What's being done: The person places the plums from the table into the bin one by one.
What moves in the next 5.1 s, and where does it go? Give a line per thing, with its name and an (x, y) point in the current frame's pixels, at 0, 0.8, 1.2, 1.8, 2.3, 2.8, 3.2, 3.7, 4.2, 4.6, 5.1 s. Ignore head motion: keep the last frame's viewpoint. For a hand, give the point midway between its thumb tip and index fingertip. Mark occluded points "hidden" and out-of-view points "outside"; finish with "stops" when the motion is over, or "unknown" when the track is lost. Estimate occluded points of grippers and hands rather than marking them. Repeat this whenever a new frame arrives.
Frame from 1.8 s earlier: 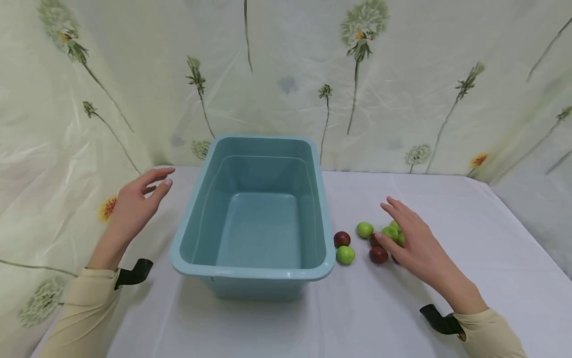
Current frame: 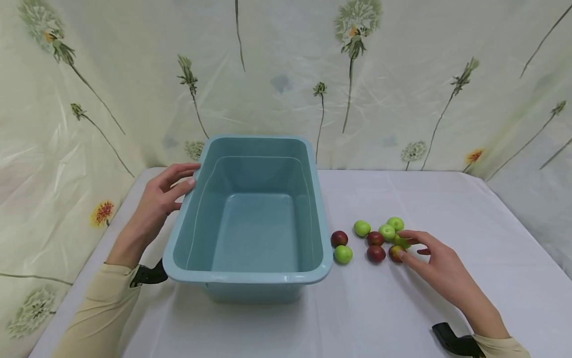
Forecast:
red and yellow plum: (397, 254) (399, 254) (397, 251) (390, 248) (387, 234) (370, 216) (365, 202) (353, 185) (339, 171) (324, 163) (297, 162)
right hand: (404, 241) (404, 252) (401, 248) (395, 243) (391, 230) (377, 214) (372, 200) (361, 184) (349, 170) (333, 164) (309, 164)

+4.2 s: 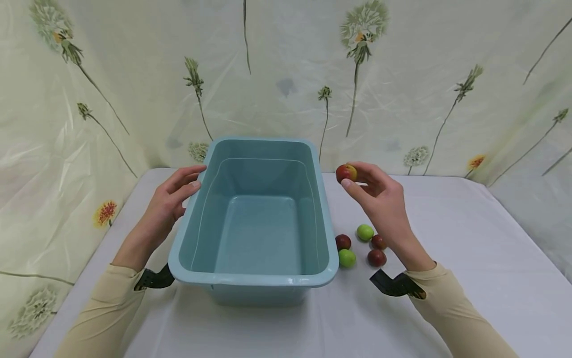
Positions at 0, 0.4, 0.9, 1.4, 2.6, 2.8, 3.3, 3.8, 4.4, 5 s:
red and yellow plum: (346, 174) (331, 166) (305, 165) (285, 169) (268, 226) stops
right hand: (354, 173) (339, 167) (315, 167) (294, 171) (284, 193) (284, 190) (289, 183) (317, 178) (355, 185) (386, 196)

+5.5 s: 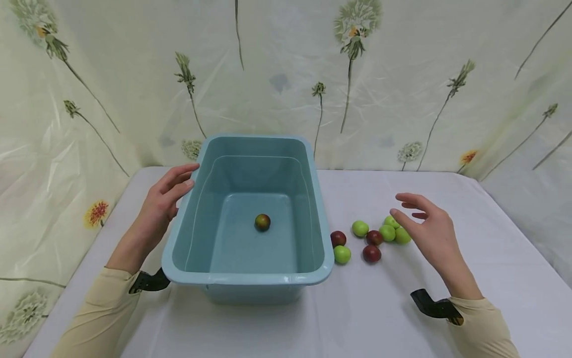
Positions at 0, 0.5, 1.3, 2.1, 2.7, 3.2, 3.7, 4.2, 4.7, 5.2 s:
green plum: (402, 236) (402, 236) (403, 235) (399, 225) (390, 210) (378, 200) (362, 191) (349, 177) (338, 163) (314, 157)
right hand: (402, 203) (411, 218) (405, 232) (403, 220) (395, 208) (383, 198) (368, 188) (356, 176) (346, 163) (325, 158)

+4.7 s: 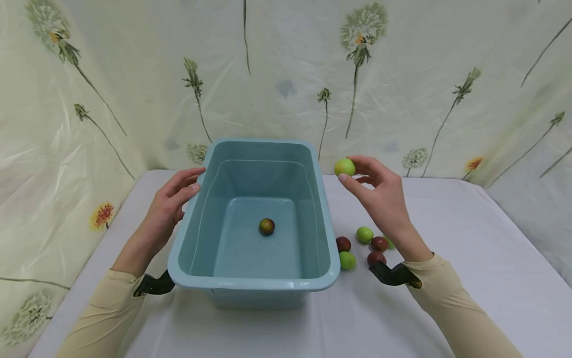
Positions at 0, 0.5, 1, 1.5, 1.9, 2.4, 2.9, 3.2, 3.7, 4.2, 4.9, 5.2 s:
green plum: (345, 168) (321, 161) (299, 161) (276, 172) (267, 189) (268, 199) (261, 260) hidden hidden hidden hidden hidden
right hand: (352, 168) (331, 163) (310, 163) (286, 174) (277, 193) (278, 201) (279, 197) (280, 192) (301, 181) (335, 174) (380, 185) (391, 193)

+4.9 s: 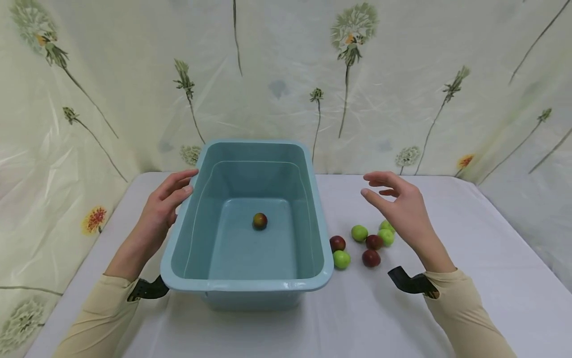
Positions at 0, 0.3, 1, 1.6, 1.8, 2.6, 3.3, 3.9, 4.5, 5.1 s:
green plum: (387, 227) (387, 227) (387, 227) (387, 227) (388, 228) (392, 223) (387, 216) (380, 210) (364, 192) (343, 176)
right hand: (372, 184) (383, 191) (400, 208) (397, 218) (395, 220) (395, 219) (391, 213) (386, 209) (370, 192) (351, 176)

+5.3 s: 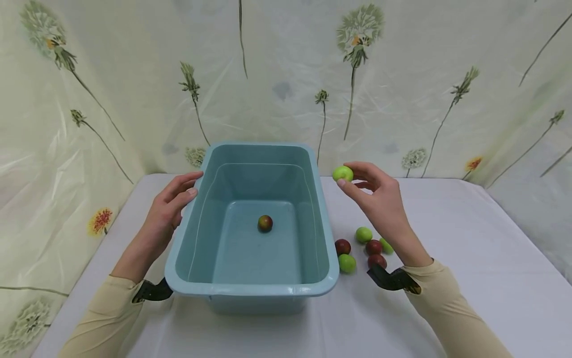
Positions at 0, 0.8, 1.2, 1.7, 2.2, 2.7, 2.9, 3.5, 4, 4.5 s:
green plum: (342, 175) (300, 171) (278, 184) (270, 199) (294, 261) stops
right hand: (351, 174) (311, 172) (289, 185) (279, 202) (281, 202) (284, 199) (288, 194) (323, 186) (351, 186) (380, 198)

